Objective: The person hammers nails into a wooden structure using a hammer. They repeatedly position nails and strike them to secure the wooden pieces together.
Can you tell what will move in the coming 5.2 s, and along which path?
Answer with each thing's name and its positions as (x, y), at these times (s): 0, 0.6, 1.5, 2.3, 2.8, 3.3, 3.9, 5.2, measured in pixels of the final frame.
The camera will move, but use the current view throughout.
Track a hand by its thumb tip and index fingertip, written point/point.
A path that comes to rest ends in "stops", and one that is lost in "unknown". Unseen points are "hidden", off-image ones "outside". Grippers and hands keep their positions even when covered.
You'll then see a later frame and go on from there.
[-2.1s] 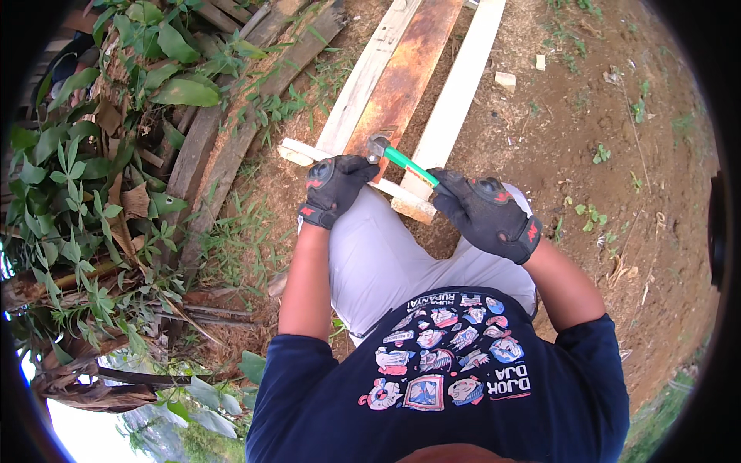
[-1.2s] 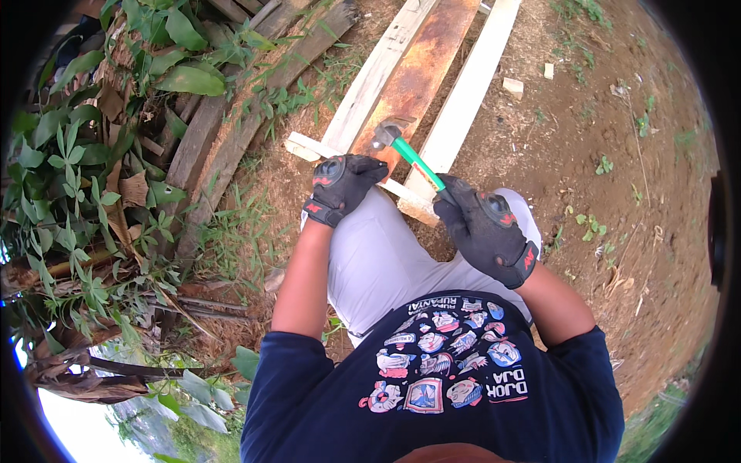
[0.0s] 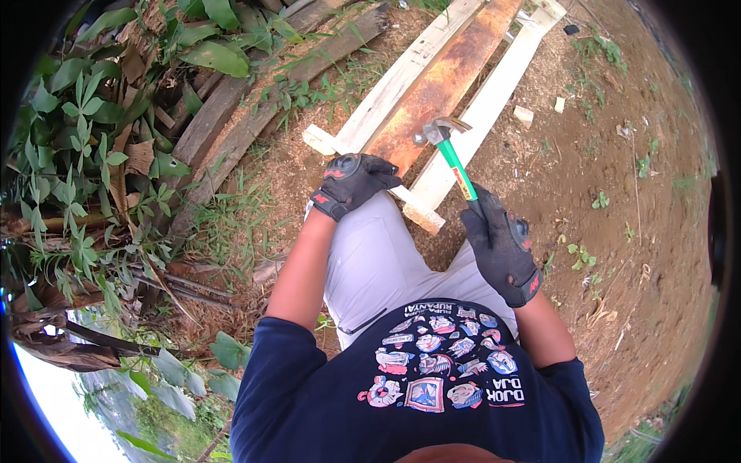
claw hammer with green handle: (452, 159) (444, 171) (423, 163) (457, 163) (421, 184) (482, 171) (432, 177) (448, 145)
left hand: (389, 181)/(390, 174) (418, 115)/(387, 128) (411, 123)/(390, 126) (417, 121)/(390, 132) (413, 117)/(390, 132) (414, 116)/(391, 130) (411, 115)/(392, 130) (375, 178)/(423, 168)
right hand: (474, 218)/(474, 188) (466, 223)/(467, 192) (458, 210)/(454, 179) (458, 223)/(459, 188) (455, 229)/(452, 196) (465, 225)/(470, 194) (455, 225)/(457, 194) (427, 220)/(436, 202)

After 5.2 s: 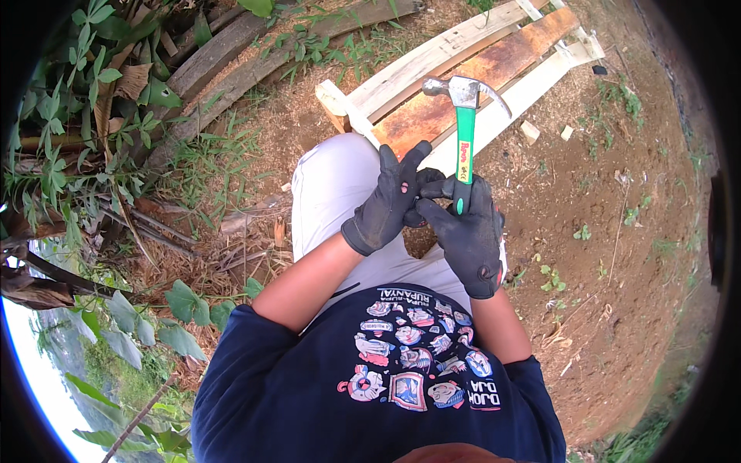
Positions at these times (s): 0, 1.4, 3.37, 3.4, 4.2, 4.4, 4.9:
claw hammer with green handle: (465, 137) (428, 153) (376, 79) (374, 79) (386, 75) (379, 80) (362, 96)
left hand: (384, 149)/(429, 152) (383, 164)/(441, 188) (370, 120)/(371, 113) (371, 122)/(371, 115) (364, 130)/(365, 126) (357, 118)/(358, 111) (359, 121)/(359, 115)
right hand: (426, 206)/(439, 190) (412, 226)/(424, 204) (383, 121)/(391, 109) (382, 121)/(390, 109) (386, 119)/(393, 111) (387, 122)/(394, 114) (388, 127)/(391, 120)

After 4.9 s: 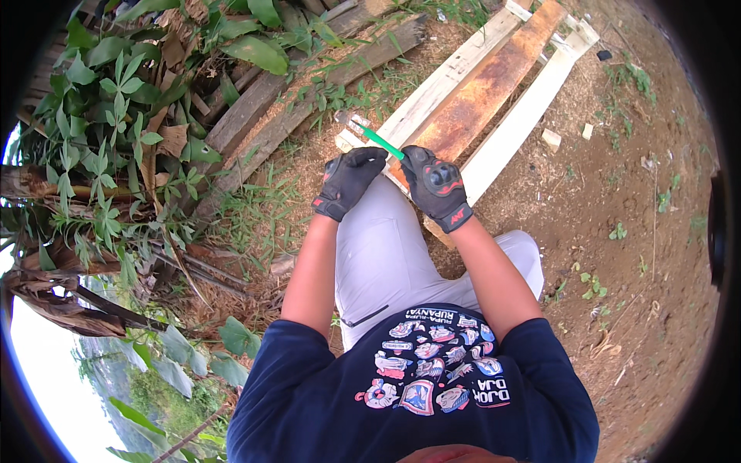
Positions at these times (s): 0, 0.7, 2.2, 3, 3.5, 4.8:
claw hammer with green handle: (379, 140) (373, 140) (424, 177) (445, 153) (442, 165) (439, 156)
left hand: (381, 163)/(381, 157) (396, 174)/(395, 167) (404, 172)/(398, 169) (404, 171)/(396, 167) (404, 170)/(397, 167) (414, 192)/(372, 155)
right hand: (407, 165)/(408, 157) (401, 166)/(402, 157) (448, 217)/(451, 197) (449, 212)/(454, 187) (455, 217)/(460, 196) (458, 208)/(459, 184)

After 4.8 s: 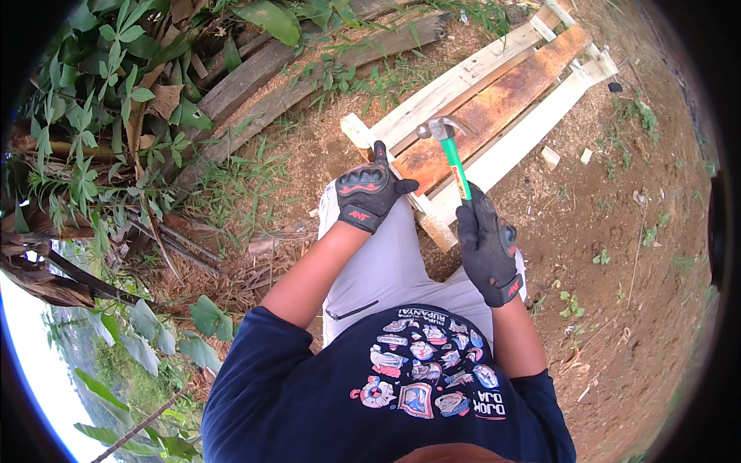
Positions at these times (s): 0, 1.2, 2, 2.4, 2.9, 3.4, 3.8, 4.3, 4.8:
claw hammer with green handle: (453, 157) (442, 174) (433, 178) (445, 180) (439, 175) (428, 184) (426, 179) (423, 184) (445, 175)
left hand: (415, 189)/(376, 144) (410, 169)/(375, 151) (408, 167)/(374, 147) (376, 159)/(368, 142) (372, 130)/(348, 115) (369, 128)/(349, 118) (369, 129)/(347, 115) (370, 128)/(347, 115) (365, 127)/(342, 113)
right hand: (464, 214)/(468, 189) (454, 224)/(460, 198) (445, 227)/(452, 203) (453, 227)/(459, 202) (448, 225)/(455, 200) (445, 227)/(449, 200) (443, 223)/(449, 198) (446, 226)/(447, 199) (462, 221)/(468, 195)

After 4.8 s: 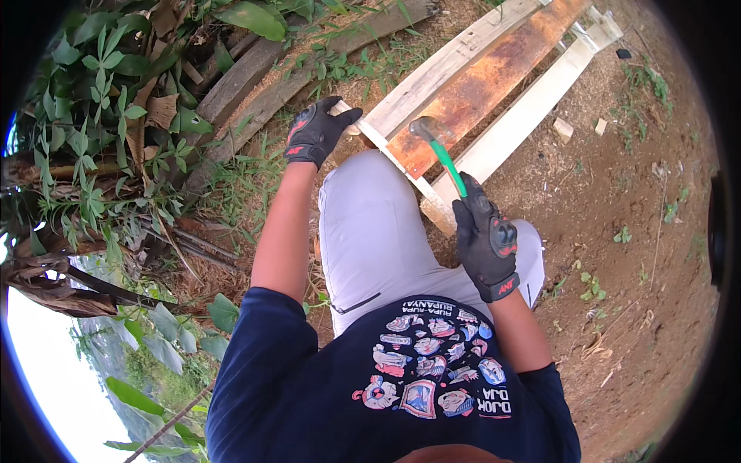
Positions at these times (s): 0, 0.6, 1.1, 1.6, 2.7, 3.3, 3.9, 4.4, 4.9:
claw hammer with green handle: (443, 156) (494, 212) (480, 229) (484, 230) (434, 155) (425, 152) (473, 174) (521, 209) (537, 197)
left hand: (359, 113)/(335, 100) (305, 99)/(286, 107) (247, 105)/(249, 111) (247, 105)/(249, 112) (347, 101)/(343, 109) (345, 101)/(342, 110) (346, 99)/(334, 109) (425, 170)/(475, 206) (456, 173)/(503, 186)
right hand: (464, 205)/(470, 177) (490, 238)/(484, 232) (487, 256)/(485, 251) (490, 255)/(489, 249) (453, 210)/(456, 177) (446, 205)/(449, 170) (469, 235)/(475, 212) (491, 258)/(496, 262) (485, 245)/(502, 243)

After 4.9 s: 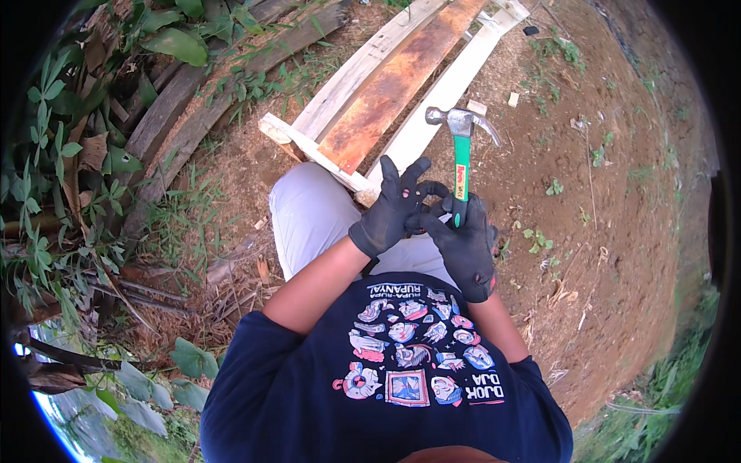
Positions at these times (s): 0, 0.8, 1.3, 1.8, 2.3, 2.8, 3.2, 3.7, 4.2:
claw hammer with green handle: (462, 160) (452, 175) (422, 180) (430, 186) stops
left hand: (383, 156)/(428, 163) (418, 236)/(424, 210) (397, 226)/(400, 212) (320, 148)/(329, 139) (332, 149)/(334, 140) (332, 146)/(332, 140) (335, 146)/(330, 139) (338, 140)/(337, 134) (343, 140)/(342, 132)
right hand: (425, 214)/(441, 209) (445, 210)/(446, 202) (418, 219)/(419, 213) (416, 218)/(419, 215) (410, 219)/(413, 214) (416, 209)/(411, 214) (413, 212)/(408, 215) (418, 206)/(417, 208) (418, 207)/(420, 209)

